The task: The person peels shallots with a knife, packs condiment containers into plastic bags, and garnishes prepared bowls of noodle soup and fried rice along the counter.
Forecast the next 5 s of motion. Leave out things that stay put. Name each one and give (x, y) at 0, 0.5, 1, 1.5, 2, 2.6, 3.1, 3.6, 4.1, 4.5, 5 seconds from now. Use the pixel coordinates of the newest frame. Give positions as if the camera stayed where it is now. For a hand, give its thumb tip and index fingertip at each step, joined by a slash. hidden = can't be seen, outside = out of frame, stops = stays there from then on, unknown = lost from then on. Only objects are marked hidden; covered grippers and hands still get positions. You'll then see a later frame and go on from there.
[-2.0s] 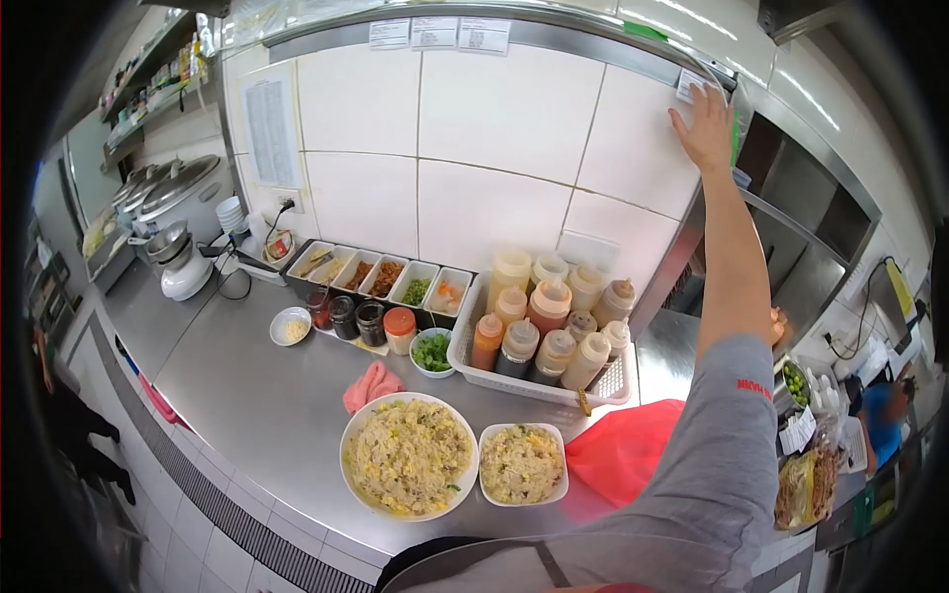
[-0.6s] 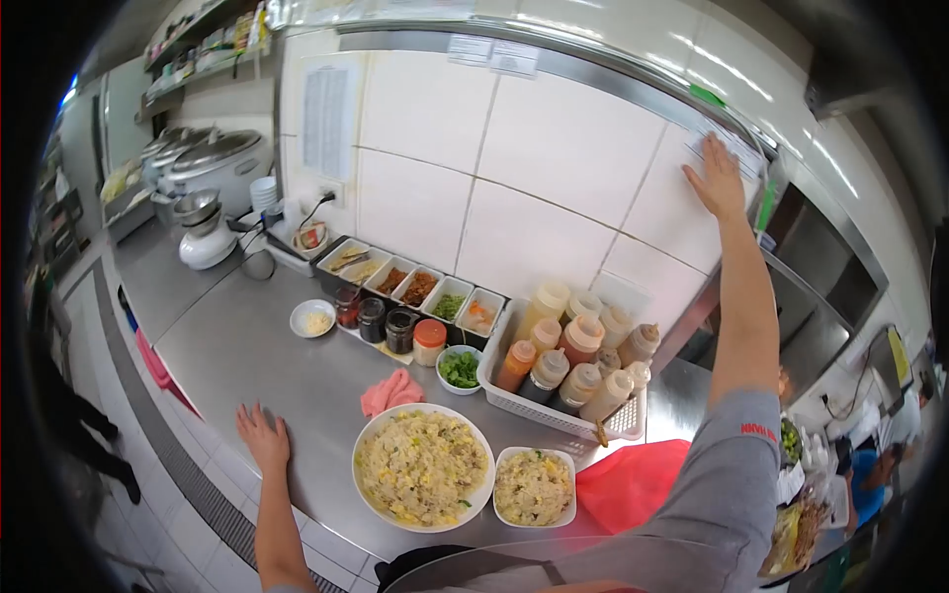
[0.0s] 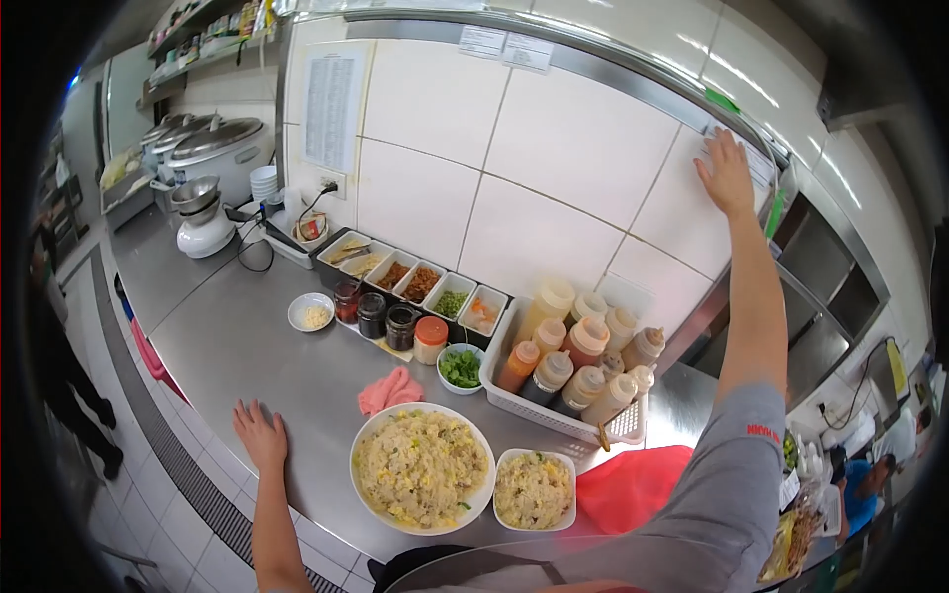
white paper order ticket: (482, 42) (482, 42) (482, 42) (482, 42) (478, 46) (385, 483) (640, 591) (789, 475) (745, 479) (746, 477) (801, 500)
white paper order ticket: (528, 52) (526, 53) (600, 79) (679, 118) hidden hidden hidden hidden hidden hidden hidden
left hand: (273, 415)/(251, 399) (270, 409)/(249, 395) (272, 411)/(250, 397) (273, 410)/(250, 397) (270, 411)/(247, 396) (310, 524)/(339, 510) (650, 587)/(650, 557) (783, 494)/(789, 476) (749, 484)/(751, 469) (749, 485)/(750, 469) (804, 504)/(813, 478)
right hand: (694, 156)/(705, 133) (520, 87)/(533, 49) unknown

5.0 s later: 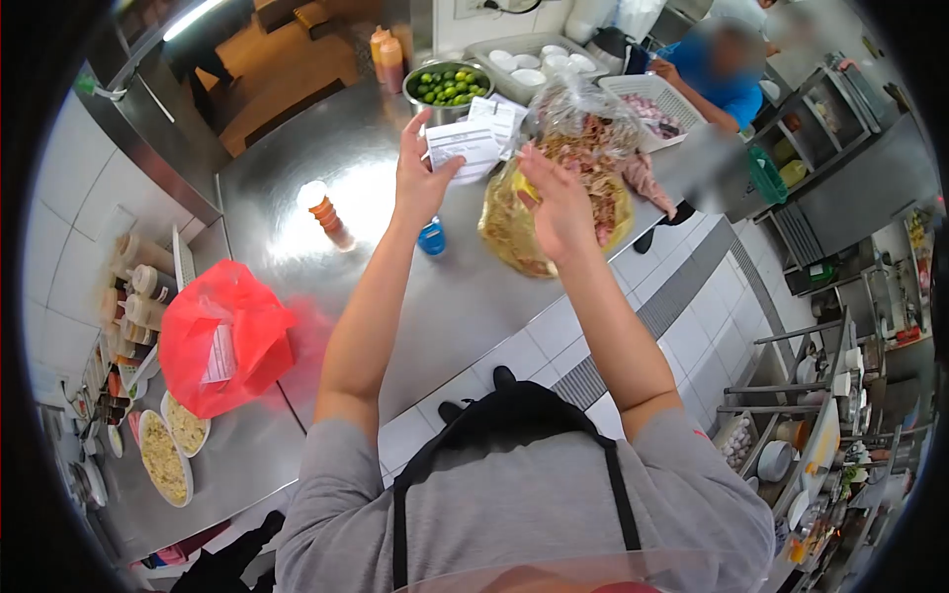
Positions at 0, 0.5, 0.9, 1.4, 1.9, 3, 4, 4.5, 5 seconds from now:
white paper order ticket: (463, 150) (634, 55) outside outside outside hidden hidden hidden hidden
small clear plastic bag: hidden hidden hidden hidden hidden (655, 100) (333, 417) (385, 358) (403, 351)
left hand: (459, 156)/(434, 111) (580, 156)/(549, 101) (613, 153)/(581, 119) (639, 108)/(625, 76) (634, 125)/(616, 101) (639, 86)/(630, 77) (335, 426)/(306, 405) (353, 354)/(351, 351) (376, 354)/(371, 337)
right hand: (524, 162)/(520, 154) (662, 42)/(670, 38) outside outside outside (685, 96)/(681, 97) (347, 387)/(341, 386) (400, 331)/(392, 335) (422, 322)/(400, 297)

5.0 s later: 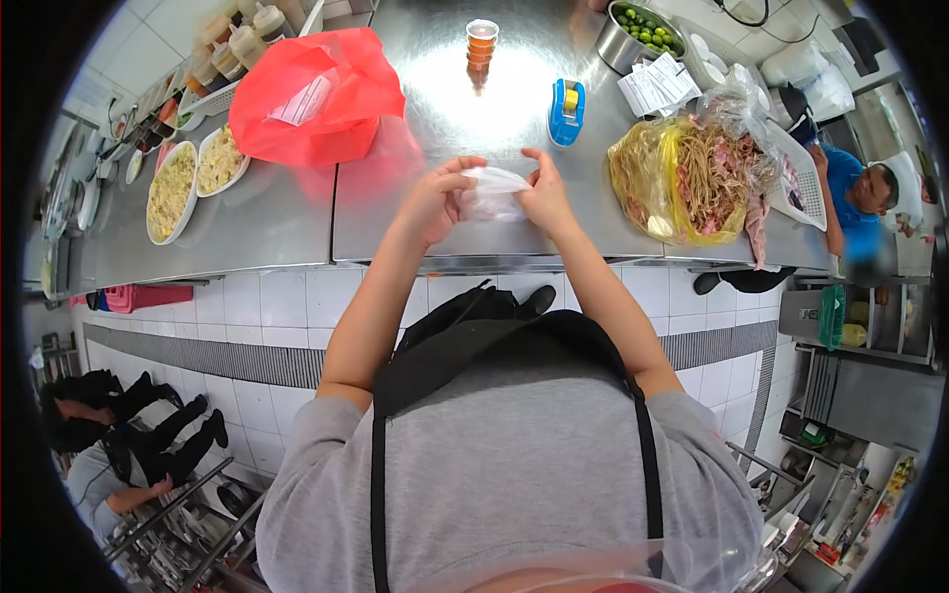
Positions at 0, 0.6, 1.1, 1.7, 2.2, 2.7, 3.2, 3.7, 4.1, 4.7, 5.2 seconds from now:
small clear plastic bag: (491, 194) (474, 178) (480, 159) (474, 164) (454, 188) (437, 188) (439, 189) (462, 189) (455, 189) (425, 176) (446, 184)
stacked small sauce cups: (480, 39) (480, 39) (467, 141) (477, 165) hidden hidden hidden hidden hidden hidden hidden
stacked small sauce cups: (479, 59) (479, 59) (479, 59) (478, 60) (441, 173) (446, 180) (446, 180) (472, 196) (459, 195) (463, 183) (458, 207)
left hand: (470, 175)/(476, 159) (435, 183)/(447, 176) (455, 175)/(454, 149) (461, 174)/(450, 148) (436, 179)/(438, 180) (422, 182)/(424, 182) (421, 175)/(419, 170) (455, 198)/(461, 184) (448, 192)/(448, 179) (348, 120)/(361, 90) (392, 188)/(388, 152)
right hand: (521, 184)/(515, 151) (485, 53)/(488, 28) (470, 137)/(458, 122) (463, 55)/(465, 24) (437, 179)/(419, 162) (439, 192)/(424, 165) (450, 189)/(436, 183) (471, 166)/(475, 173) (464, 162)/(479, 163) (512, 107)/(501, 95) (509, 172)/(498, 118)

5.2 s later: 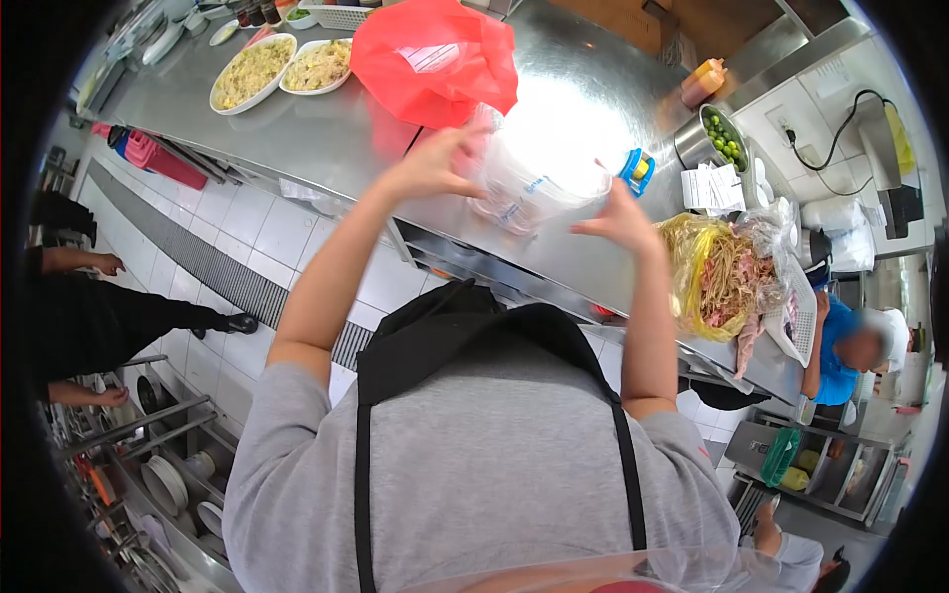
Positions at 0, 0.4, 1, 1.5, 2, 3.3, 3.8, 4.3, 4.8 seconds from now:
small clear plastic bag: (526, 185) (521, 169) (502, 194) (495, 206) (491, 110) (517, 213) (518, 224) (545, 210) (559, 206)
stacked small sauce cups: (515, 213) (501, 203) hidden hidden hidden hidden hidden (548, 220) (573, 203)
left hand: (484, 165)/(495, 134) (523, 193)/(547, 145) (524, 189)/(515, 163) (508, 183)/(514, 162) (528, 98)/(537, 97) (528, 212)/(518, 203) (519, 201)/(521, 197) (536, 207)/(542, 205) (564, 189)/(568, 187)
right hand: (579, 201)/(590, 154) (516, 127)/(514, 128) (516, 125)/(501, 139) (514, 184)/(512, 169) (570, 125)/(565, 151) (525, 201)/(532, 195) (527, 204)/(530, 213) (585, 172)/(588, 196) (640, 158)/(662, 141)

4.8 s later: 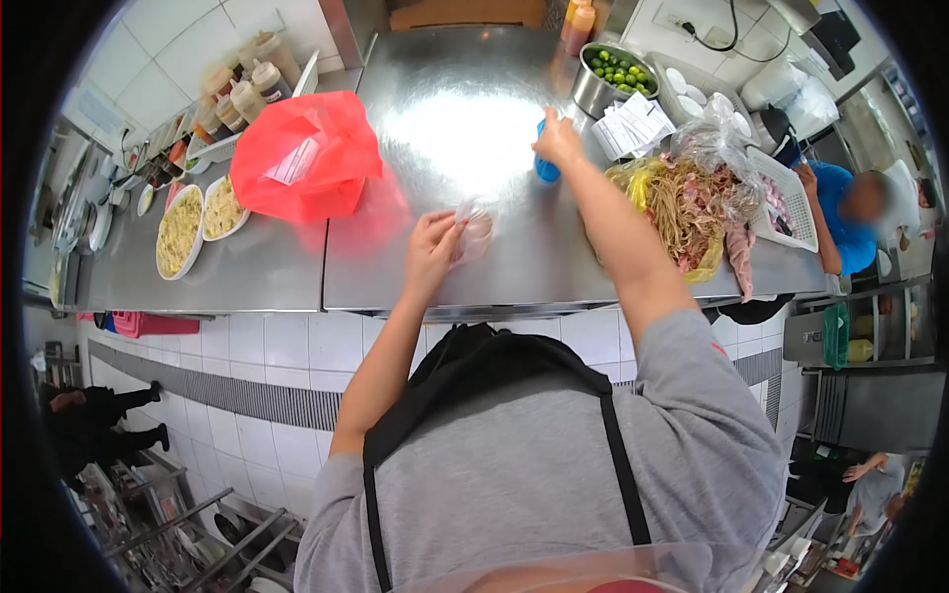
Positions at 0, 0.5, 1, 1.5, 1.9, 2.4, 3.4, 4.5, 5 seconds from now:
blue tape dispenser: (547, 151) (592, 120) (592, 120) (592, 120) (592, 120) (592, 120) hidden hidden hidden
small clear plastic bag: (472, 233) (575, 172) stops
stacked small sauce cups: (477, 227) (576, 163) (576, 163) hidden hidden hidden hidden hidden hidden
red plastic bag with takeout container: (305, 157) (305, 157) (315, 156) (308, 125) (452, 68) (543, 75) stops
left hand: (459, 221)/(464, 216) (543, 156)/(539, 140) (264, 144)/(248, 123) (222, 68)/(230, 67) outside outside (370, 184)/(368, 178) (311, 199)/(301, 169) (315, 210)/(298, 180)
right hand: (537, 139)/(552, 110) (594, 58)/(602, 49) (350, 142)/(368, 143) outside outside (582, 37)/(572, 24) (393, 180)/(390, 178) (362, 188)/(379, 162) (360, 192)/(373, 163)

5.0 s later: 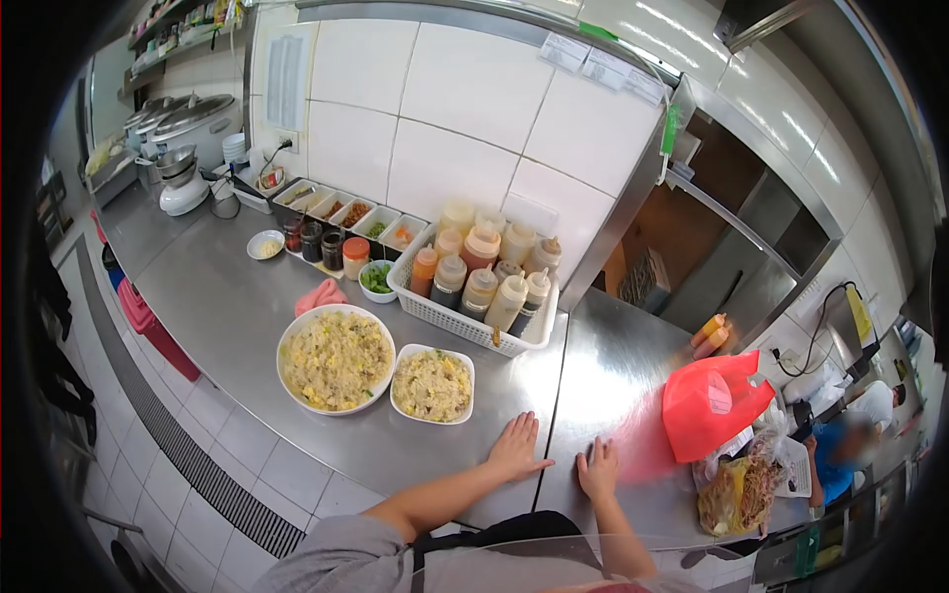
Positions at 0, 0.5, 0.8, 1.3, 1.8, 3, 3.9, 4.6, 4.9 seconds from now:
small white sauce dish: hidden hidden hidden hidden hidden (763, 378) (542, 386) (538, 377) (538, 377)
left hand: (549, 452)/(534, 415) (537, 437)/(538, 418) (539, 436)/(544, 410) (538, 436)/(531, 423) (541, 432)/(539, 423) (556, 457)/(544, 444) (380, 486)/(377, 486) (339, 420)/(331, 429) (339, 420)/(331, 430)
right hand: (583, 450)/(603, 432) (566, 447)/(576, 432) (566, 447)/(577, 433) (626, 437)/(631, 429) (817, 381)/(816, 381) (762, 374)/(763, 374) (541, 402)/(540, 391) (557, 289)/(559, 284) (487, 206)/(500, 191)

